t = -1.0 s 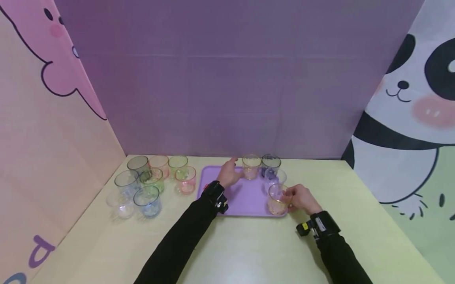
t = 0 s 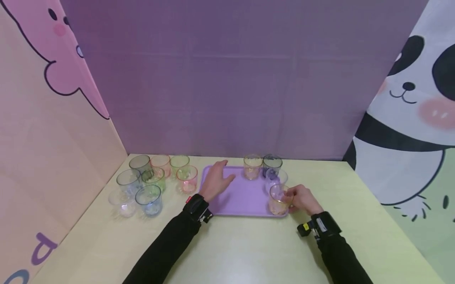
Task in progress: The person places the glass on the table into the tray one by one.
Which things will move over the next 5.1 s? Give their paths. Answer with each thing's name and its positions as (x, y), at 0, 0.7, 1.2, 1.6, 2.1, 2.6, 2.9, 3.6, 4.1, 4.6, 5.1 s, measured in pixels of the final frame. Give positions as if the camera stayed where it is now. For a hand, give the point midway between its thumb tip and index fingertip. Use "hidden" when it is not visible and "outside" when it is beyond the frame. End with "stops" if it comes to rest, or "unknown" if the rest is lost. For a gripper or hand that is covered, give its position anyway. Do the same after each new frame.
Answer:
pink glass: (187, 179) (187, 179) (187, 179) (190, 177) (191, 177) (193, 175) (197, 173) (217, 172) (235, 174) (249, 177) (253, 181)
left hand: (232, 167) (205, 167) (192, 172) (190, 174) (191, 176) (194, 172) (200, 171) (221, 168) (239, 169) (252, 175) (256, 179)

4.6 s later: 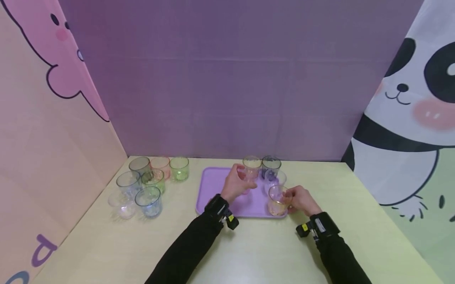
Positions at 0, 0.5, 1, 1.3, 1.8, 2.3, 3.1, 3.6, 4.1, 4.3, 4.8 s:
left hand: (251, 176) (255, 180) (255, 180) (256, 179) (255, 180) (251, 182) (226, 171) (207, 165) (192, 163) (188, 163) (186, 165)

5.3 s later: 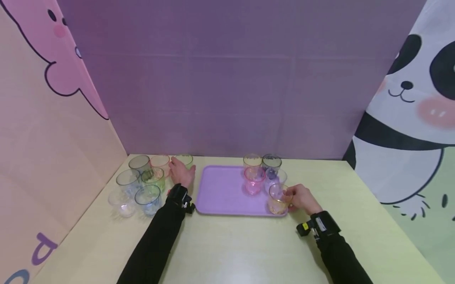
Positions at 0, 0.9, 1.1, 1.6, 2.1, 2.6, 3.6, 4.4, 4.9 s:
green glass: (185, 163) (196, 164) (203, 166) (221, 180) (230, 184) (235, 188) (248, 196) (253, 198) (256, 198)
left hand: (185, 161) (198, 160) (205, 162) (225, 172) (235, 177) (241, 181) (252, 191) (256, 194) (256, 195)

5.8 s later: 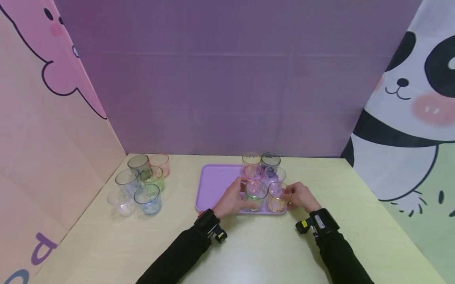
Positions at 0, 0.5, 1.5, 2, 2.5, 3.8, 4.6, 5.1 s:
blue glass: (148, 200) (148, 200) (148, 200) (148, 200) (148, 200) (166, 198) (188, 176) (202, 169)
left hand: (254, 193) (238, 182) (194, 175) (176, 181) (158, 187) (171, 192) (192, 174) (208, 164)

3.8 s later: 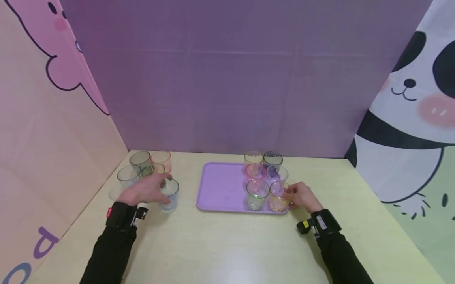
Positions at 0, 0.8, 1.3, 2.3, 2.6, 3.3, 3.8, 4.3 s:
blue glass: (168, 196) (190, 174) (205, 168) (228, 162) (231, 162) (234, 164) stops
left hand: (172, 190) (194, 172) (210, 162) (233, 157) (234, 158) (237, 160) stops

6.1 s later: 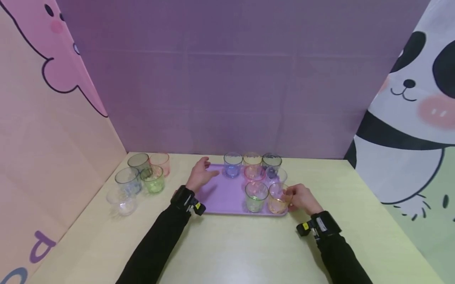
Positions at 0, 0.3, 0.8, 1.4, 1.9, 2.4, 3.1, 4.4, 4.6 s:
green glass: (154, 179) (154, 179) (154, 179) (154, 179) (155, 181) (166, 170) (193, 169) (230, 178) (231, 180)
left hand: (214, 164) (204, 165) (191, 163) (165, 166) (155, 175) (170, 165) (197, 165) (236, 173) (236, 175)

